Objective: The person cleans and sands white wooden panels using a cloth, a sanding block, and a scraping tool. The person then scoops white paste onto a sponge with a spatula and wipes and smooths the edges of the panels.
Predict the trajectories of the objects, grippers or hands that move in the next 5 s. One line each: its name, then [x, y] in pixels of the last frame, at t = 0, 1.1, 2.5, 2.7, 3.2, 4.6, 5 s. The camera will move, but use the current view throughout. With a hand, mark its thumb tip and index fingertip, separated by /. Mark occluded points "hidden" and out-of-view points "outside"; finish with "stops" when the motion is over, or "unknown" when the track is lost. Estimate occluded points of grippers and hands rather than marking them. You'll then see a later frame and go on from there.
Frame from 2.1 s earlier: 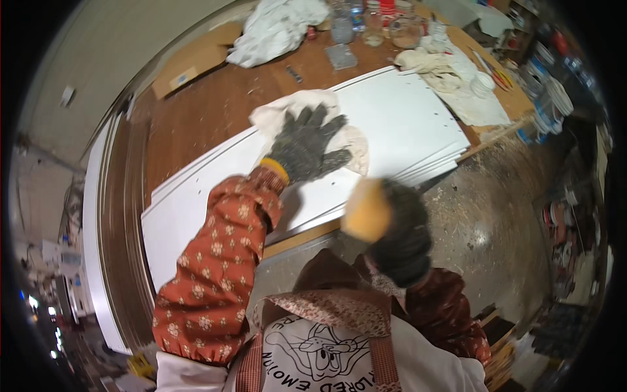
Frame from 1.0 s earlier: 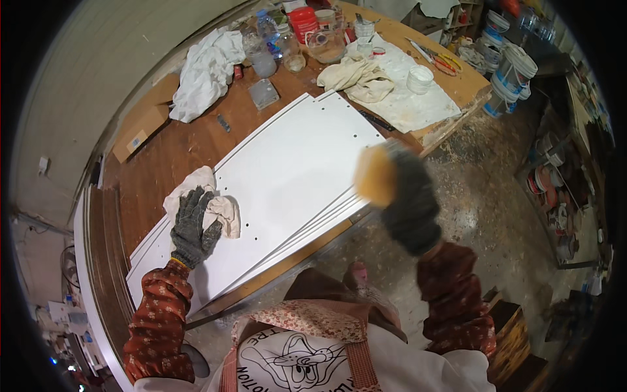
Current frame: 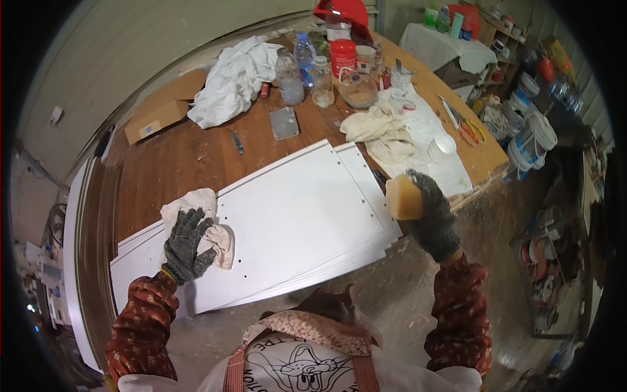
beige wiping cloth: [199, 225] [274, 173] [194, 320] [198, 333] [193, 346] [306, 157] [284, 156]
yellow sponge: [404, 198] [449, 127] hidden hidden hidden hidden hidden
white wooden panel with drilled holes: [250, 230] [230, 237] [227, 223] [225, 212] [184, 272] stops
left hand: [212, 251]/[206, 220] [294, 192]/[287, 165] [213, 316]/[201, 309] [208, 337]/[190, 336] [191, 368]/[186, 348] [168, 319]/[164, 299] [177, 317]/[162, 298]
right hand: [405, 207]/[407, 180] [446, 155]/[445, 120] [332, 160]/[319, 149] [330, 143]/[321, 129] [199, 343]/[178, 327] [324, 162]/[318, 140] [289, 170]/[280, 149]

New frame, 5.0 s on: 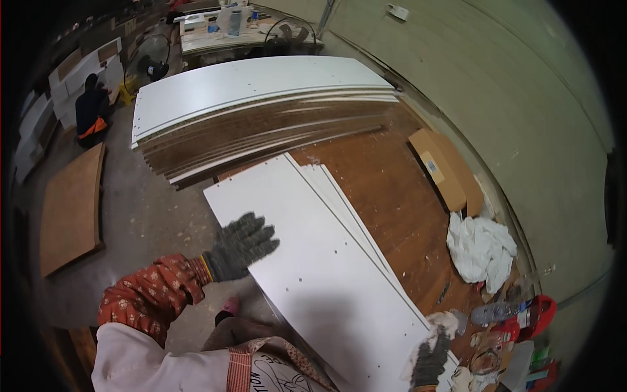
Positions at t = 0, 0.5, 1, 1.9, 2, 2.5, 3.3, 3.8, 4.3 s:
beige wiping cloth: [437, 335] [329, 165] [413, 278] [448, 363] [452, 353] [278, 242] [279, 221] [444, 356] [430, 362]
white wooden panel with drilled holes: [318, 271] [318, 271] [318, 271] [357, 271] [335, 274] [337, 268] [333, 275] [313, 270] [322, 272]
gray sanding block: [458, 321] [458, 321] [458, 321] [458, 321] [458, 321] [458, 321] [458, 321] [458, 321] [439, 272]
left hand: [251, 260]/[276, 242] [259, 274]/[277, 264] [246, 248]/[264, 244] [195, 179]/[201, 168] [208, 196]/[204, 199] [223, 222]/[202, 228] [197, 221]/[185, 232] [180, 219]/[172, 229] [201, 229]/[188, 238]
right hand: [425, 343]/[441, 329] [295, 188]/[300, 171] [392, 318]/[402, 304] [462, 382]/[473, 374] [465, 375]/[477, 365] [282, 290]/[280, 272] [242, 255]/[233, 241] [454, 340]/[464, 320] [424, 297]/[437, 271]

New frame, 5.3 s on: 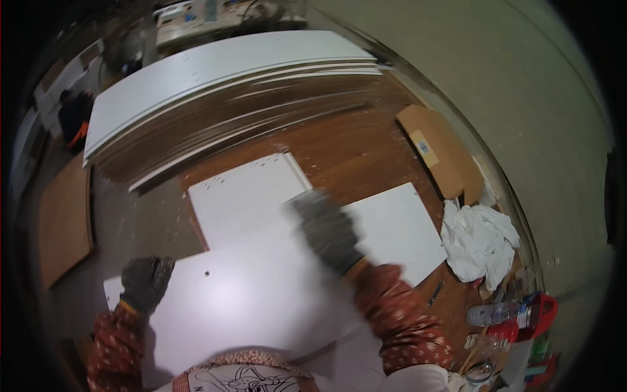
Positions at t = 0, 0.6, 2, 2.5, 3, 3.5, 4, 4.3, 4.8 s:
white wooden panel with drilled holes: [284, 284] [246, 303] [259, 359] [305, 373] [314, 375] [322, 353] [321, 356] [335, 357] [344, 368]
gray sanding block: [306, 206] [314, 201] [332, 242] outside outside outside outside stops
left hand: [168, 262]/[159, 274] [137, 334]/[145, 323] outside/[196, 384] outside outside outside/[220, 388] outside outside outside
right hand: [307, 226]/[303, 206] [317, 219]/[316, 197] [316, 253]/[327, 233] outside outside outside outside [474, 381]/[477, 378] outside/[491, 391]

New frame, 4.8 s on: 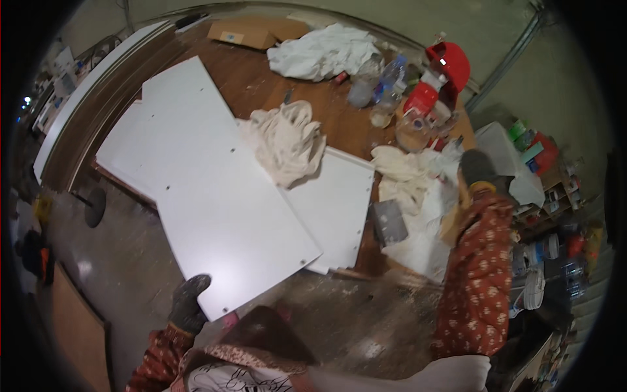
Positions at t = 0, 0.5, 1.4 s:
narrow metal spatula: [401, 218] [301, 322] [242, 327]
left hand: [200, 279]/[206, 273] [227, 265]/[235, 262] [233, 268]/[238, 256]
right hand: [464, 158]/[466, 157] [311, 337]/[314, 325] [262, 343]/[258, 336]

